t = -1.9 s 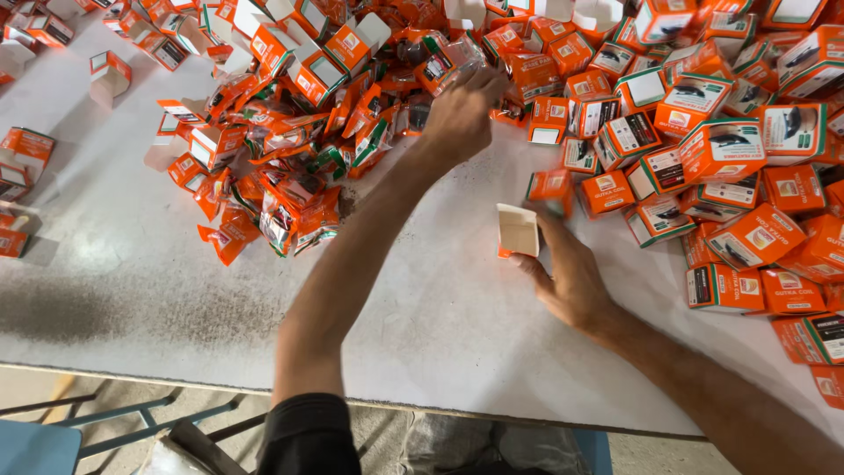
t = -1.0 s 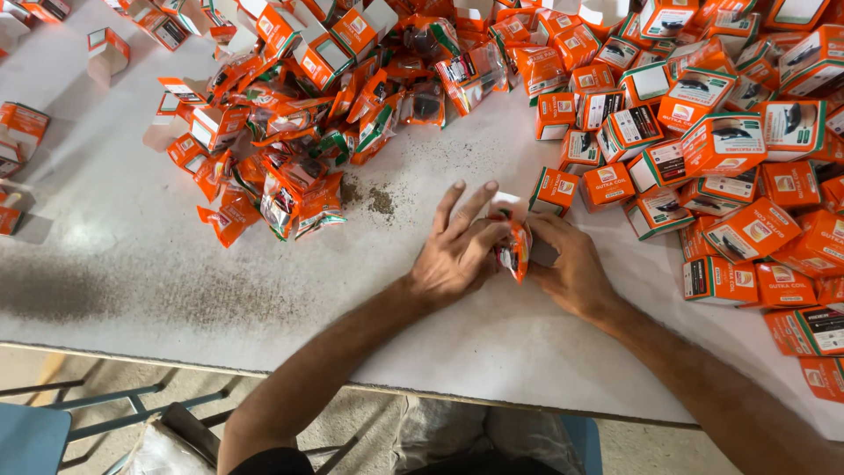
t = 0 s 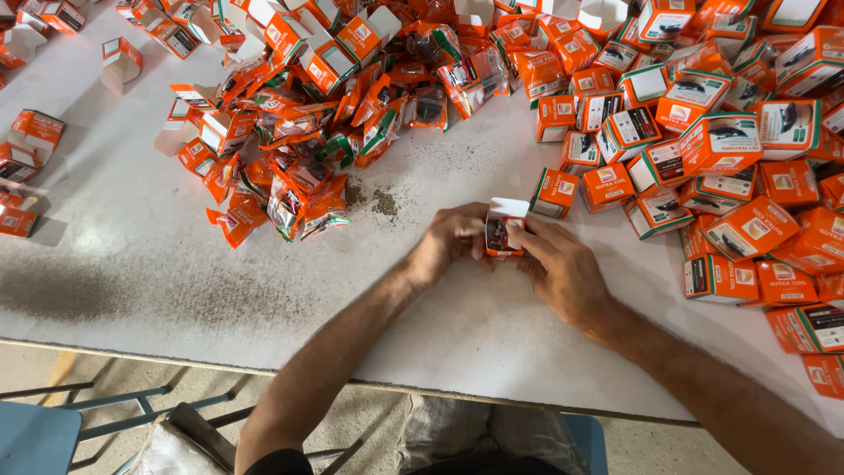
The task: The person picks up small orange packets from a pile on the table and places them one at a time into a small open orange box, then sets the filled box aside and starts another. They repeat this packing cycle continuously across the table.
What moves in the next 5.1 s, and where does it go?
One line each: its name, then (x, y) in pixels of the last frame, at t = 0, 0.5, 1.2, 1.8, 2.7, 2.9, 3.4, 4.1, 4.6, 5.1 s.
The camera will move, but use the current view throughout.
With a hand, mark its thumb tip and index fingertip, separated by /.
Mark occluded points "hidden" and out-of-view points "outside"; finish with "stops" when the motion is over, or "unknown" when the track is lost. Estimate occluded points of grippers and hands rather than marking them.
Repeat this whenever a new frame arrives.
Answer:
small orange box: (504, 230) (510, 235) (522, 246) (689, 79) hidden hidden hidden hidden hidden hidden
small orange box: hidden hidden hidden hidden (494, 229) (491, 244) (514, 252) (497, 238) (488, 238) (495, 240)
orange plastic packet: (475, 79) (475, 79) (475, 79) (475, 79) (494, 76) (501, 93) (500, 240) (488, 238) (483, 236) (493, 248)
left hand: (487, 226)/(507, 219) (501, 223)/(508, 209) (506, 258)/(512, 253) (370, 95)/(331, 62) (503, 105)/(498, 49) (510, 122)/(509, 90) (491, 266)/(502, 251) (482, 233)/(480, 202) (476, 233)/(477, 227) (492, 230)/(498, 229)
right hand: (518, 265)/(510, 226) (513, 259)/(521, 236) (520, 261)/(521, 232) (606, 164)/(642, 122) (496, 264)/(508, 222) (498, 274)/(507, 232) (508, 275)/(510, 233) (499, 276)/(511, 224) (509, 269)/(497, 234) (500, 268)/(507, 247)

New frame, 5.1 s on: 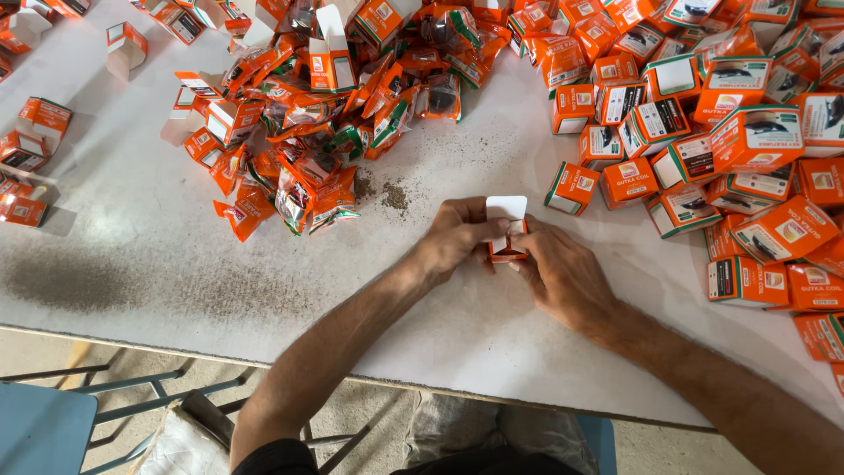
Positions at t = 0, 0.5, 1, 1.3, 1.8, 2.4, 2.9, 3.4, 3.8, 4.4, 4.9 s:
small orange box: (508, 235) (512, 243) (514, 238) (615, 142) (673, 116) stops
small orange box: (331, 59) (331, 59) (331, 59) (331, 59) (540, 231) (496, 245) (515, 256) (502, 243) (488, 246) (491, 245) (491, 253)
orange plastic packet: (332, 201) (332, 201) (332, 201) (332, 201) (332, 201) (410, 210) (498, 260) (502, 254) (491, 250) (490, 253) hidden
left hand: (505, 224)/(511, 223) (506, 266)/(514, 236) (503, 268)/(519, 246) (437, 179)/(434, 148) (505, 253)/(510, 212) (412, 243)/(417, 205) (490, 279)/(479, 273) (492, 260)/(504, 236) (492, 243)/(481, 225) (480, 233)/(487, 238) (492, 283)/(496, 249)
right hand: (512, 263)/(519, 242) (520, 263)/(539, 221) (519, 264)/(523, 244) (600, 179)/(627, 144) (510, 272)/(529, 200) (502, 272)/(507, 225) (512, 275)/(509, 229) (499, 283)/(506, 225) (499, 281)/(505, 225) (502, 276)/(499, 243) (500, 275)/(520, 242)

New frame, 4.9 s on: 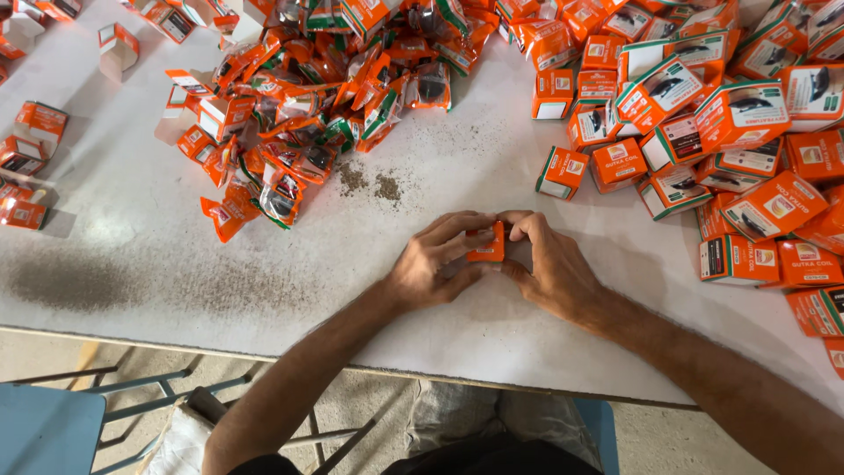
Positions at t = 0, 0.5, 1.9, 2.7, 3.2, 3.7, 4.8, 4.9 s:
orange plastic packet: hidden hidden hidden (545, 76) (473, 248) (513, 232) (494, 225) (493, 226)
left hand: (487, 272)/(490, 238) (490, 273)/(494, 247) (523, 104)/(501, 70) (525, 90)/(544, 66) (474, 247)/(473, 220) (519, 251)/(513, 216) (485, 219)/(505, 205) (482, 216)/(501, 212)
right hand: (495, 264)/(514, 231) (503, 266)/(505, 252) (507, 237)/(513, 198) (503, 259)/(514, 204) (506, 258)/(515, 209) (506, 255)/(509, 204) (506, 251)/(505, 206) (505, 253)/(503, 210)

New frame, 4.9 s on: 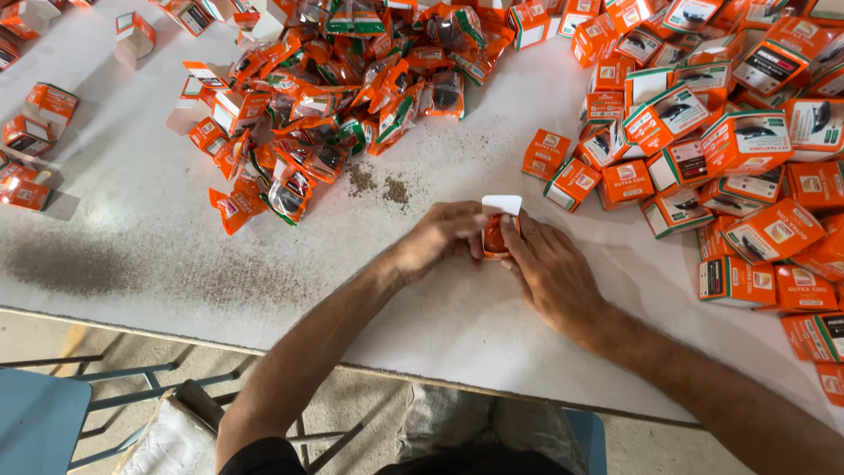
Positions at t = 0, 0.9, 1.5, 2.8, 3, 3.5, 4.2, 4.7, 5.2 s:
small orange box: (500, 230) (506, 240) (519, 218) hidden hidden hidden hidden hidden hidden
orange plastic packet: hidden hidden hidden (426, 110) (439, 152) (500, 249) (503, 227) (501, 235) hidden
left hand: (486, 225)/(505, 223) (504, 254)/(504, 240) (482, 260)/(497, 233) (417, 144)/(416, 95) (433, 198)/(440, 162) (492, 257)/(489, 230) (506, 229)/(489, 197) (484, 210)/(501, 217) (497, 234)/(518, 215)
right hand: (506, 263)/(507, 220) (509, 260)/(527, 232) (532, 244)/(530, 228) (501, 249)/(517, 206) (510, 258)/(519, 203) (512, 264)/(515, 219) (509, 263)/(524, 210) (511, 262)/(513, 224) (509, 259)/(530, 228)

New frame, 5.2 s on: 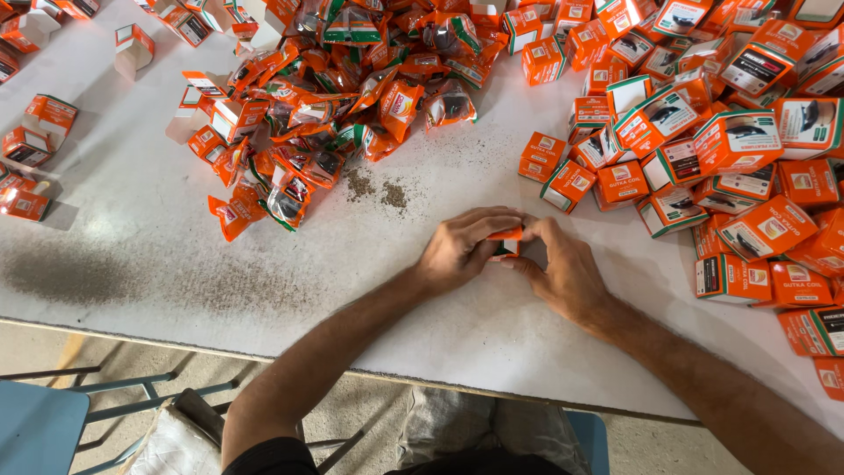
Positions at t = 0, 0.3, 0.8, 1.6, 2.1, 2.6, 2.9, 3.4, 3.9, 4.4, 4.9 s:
small orange box: hidden hidden hidden hidden (490, 234) (543, 249) (510, 234) (503, 228) (502, 231) (502, 238) (509, 242)
orange plastic packet: (287, 201) (287, 201) (287, 201) (287, 201) (285, 167) (517, 253) (515, 244) (507, 236) (498, 236) (501, 239) hidden
left hand: (495, 236)/(515, 217) (507, 256)/(503, 237) (499, 266)/(511, 251) (461, 217)/(455, 185) (320, 194)/(288, 156) (494, 265)/(505, 248) (516, 269)/(510, 224) (499, 233)/(482, 197) (496, 235)/(487, 227) (491, 226)/(500, 213) (505, 258)/(505, 240)
right hand: (507, 261)/(527, 230) (510, 262)/(529, 218) (532, 258)/(518, 236) (467, 302)/(472, 219) (494, 262)/(499, 217) (515, 276)/(510, 235) (506, 275)/(513, 221) (504, 271)/(514, 223) (518, 265)/(505, 220) (514, 265)/(512, 244) (508, 261)/(525, 236)

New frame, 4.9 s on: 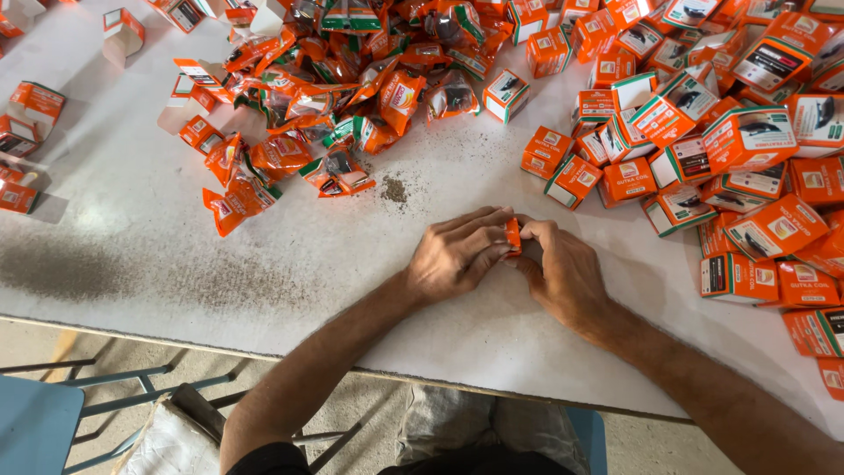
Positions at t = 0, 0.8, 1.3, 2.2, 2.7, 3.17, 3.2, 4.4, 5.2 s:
small orange box: (510, 237) (671, 108) hidden hidden hidden hidden hidden hidden hidden
small orange box: hidden hidden hidden hidden hidden (550, 222) (551, 225) (509, 229) (503, 225)
small orange box: hidden hidden hidden hidden (474, 110) (491, 135) stops
orange plastic packet: hidden hidden hidden hidden hidden (422, 155) (422, 155) (520, 240) (506, 230)
left hand: (506, 254)/(506, 236) (485, 219)/(479, 187) outside (437, 59)/(452, 10) (486, 199)/(482, 145) (508, 285)/(523, 268) (507, 285)/(518, 271) (518, 262)/(518, 229) (502, 219)/(508, 204)
right hand: (509, 256)/(527, 232) (657, 139)/(681, 122) (515, 323)/(491, 300) (515, 283)/(482, 250) (503, 264)/(499, 230) (537, 244)/(527, 204) (532, 246)/(531, 205) (509, 266)/(518, 218) (507, 265)/(525, 211)

